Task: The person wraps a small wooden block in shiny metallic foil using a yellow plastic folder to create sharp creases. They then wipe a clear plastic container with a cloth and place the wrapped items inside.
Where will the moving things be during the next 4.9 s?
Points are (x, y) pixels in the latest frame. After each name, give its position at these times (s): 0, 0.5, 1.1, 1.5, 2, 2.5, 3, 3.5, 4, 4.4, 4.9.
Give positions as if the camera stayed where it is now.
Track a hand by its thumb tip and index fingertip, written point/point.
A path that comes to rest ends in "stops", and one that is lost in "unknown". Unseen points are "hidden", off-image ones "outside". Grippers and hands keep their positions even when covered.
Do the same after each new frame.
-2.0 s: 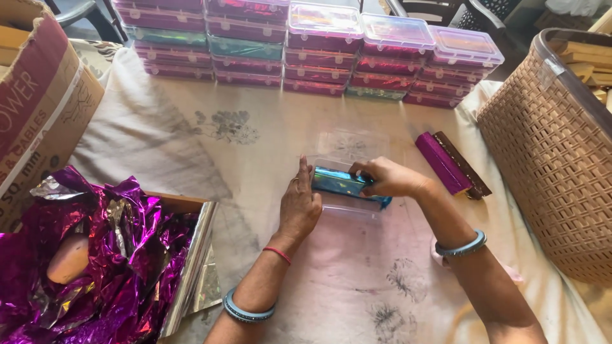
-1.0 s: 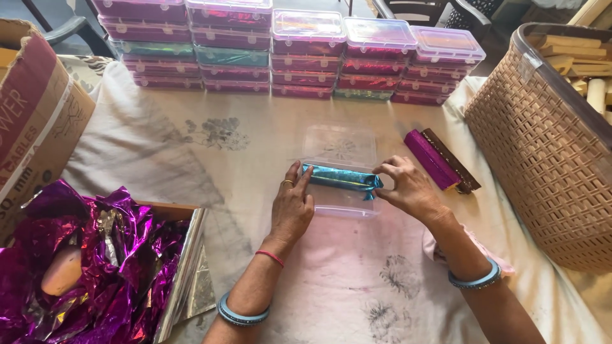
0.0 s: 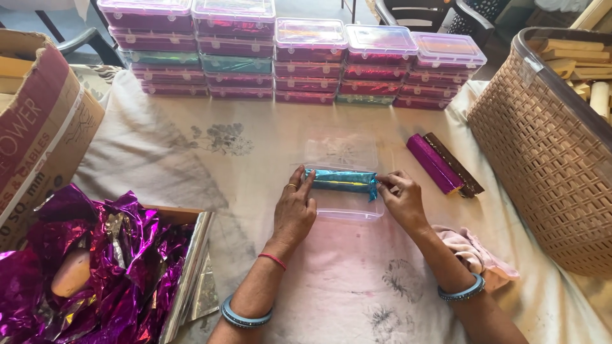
right hand: (378, 185)/(376, 178) (380, 177)/(382, 176) (382, 181)/(379, 178) (385, 180)/(380, 174) (366, 199)/(368, 174) (389, 179)/(396, 165) (433, 180)/(446, 169) (433, 183)/(447, 171) (434, 183)/(448, 173) (430, 186)/(445, 177) (431, 187)/(445, 178)

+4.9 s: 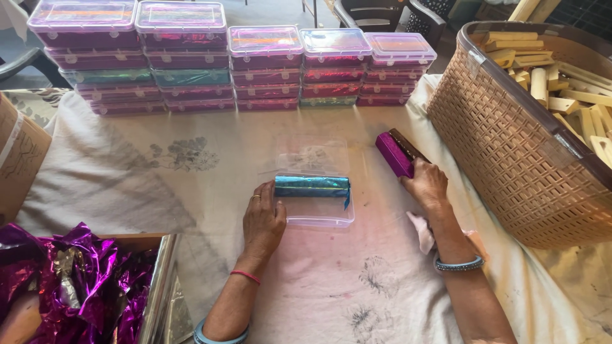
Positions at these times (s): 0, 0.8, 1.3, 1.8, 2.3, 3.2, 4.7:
magenta foil-wrapped block: (398, 158) (320, 199) (310, 197) (311, 200) stops
left hand: (278, 202)/(273, 180) (278, 199)/(273, 178) (276, 203)/(269, 172) (281, 206)/(287, 187) (285, 209)/(282, 190) (286, 205)/(278, 185) (291, 204)/(285, 191)
right hand: (400, 179)/(413, 168) (346, 212)/(335, 196) (333, 208)/(327, 187) (335, 210)/(332, 190) (337, 210)/(333, 188) (343, 213)/(341, 192) (363, 175)/(366, 171)

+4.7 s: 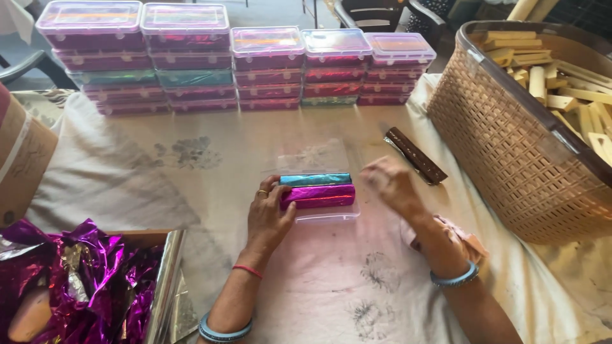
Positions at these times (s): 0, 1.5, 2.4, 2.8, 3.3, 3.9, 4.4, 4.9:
brown foil-wrapped block: (415, 156) (395, 166) (314, 205) (317, 206) (322, 205) (320, 204) (318, 208) (313, 209)
left hand: (293, 203)/(288, 190) (288, 196)/(287, 191) (302, 214)/(293, 186) (300, 220)/(298, 191) (300, 220)/(298, 191) (301, 218)/(297, 184) (301, 218)/(298, 184) (276, 192)/(276, 170)
right hand: (365, 175)/(367, 171) (396, 172)/(396, 163) (336, 212)/(328, 191) (340, 214)/(335, 191) (360, 208)/(357, 197) (356, 208)/(353, 196) (353, 206)/(355, 202) (359, 220)/(344, 210)

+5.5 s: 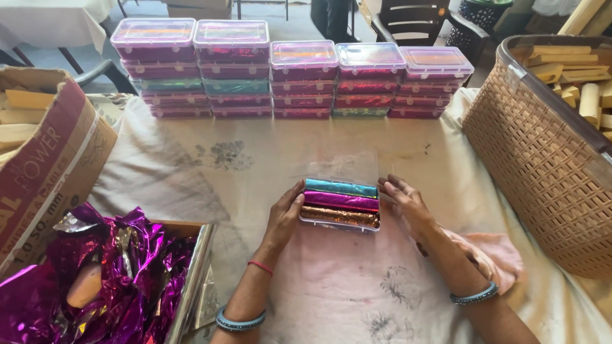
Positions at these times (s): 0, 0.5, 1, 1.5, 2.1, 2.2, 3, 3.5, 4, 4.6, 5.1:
brown foil-wrapped block: (339, 217) (339, 217) (339, 217) (343, 219) (349, 218) (348, 217) (347, 217) (346, 214) (348, 206) (343, 212) (340, 208)
left hand: (302, 195)/(303, 180) (300, 193)/(303, 181) (295, 189)/(296, 179) (314, 206)/(304, 183) (319, 217)/(310, 185) (323, 224)/(311, 184) (326, 234)/(323, 192) (326, 231)/(313, 184) (319, 212)/(299, 178) (308, 198)/(316, 194) (304, 195)/(310, 191)
right hand: (390, 185)/(389, 176) (407, 174)/(391, 170) (403, 185)/(378, 187) (373, 202)/(381, 189) (384, 193)/(383, 190) (384, 193)/(382, 192) (380, 197)/(383, 193) (379, 201)/(382, 185) (387, 202)/(381, 193) (382, 203)/(374, 192) (379, 206)/(369, 200)

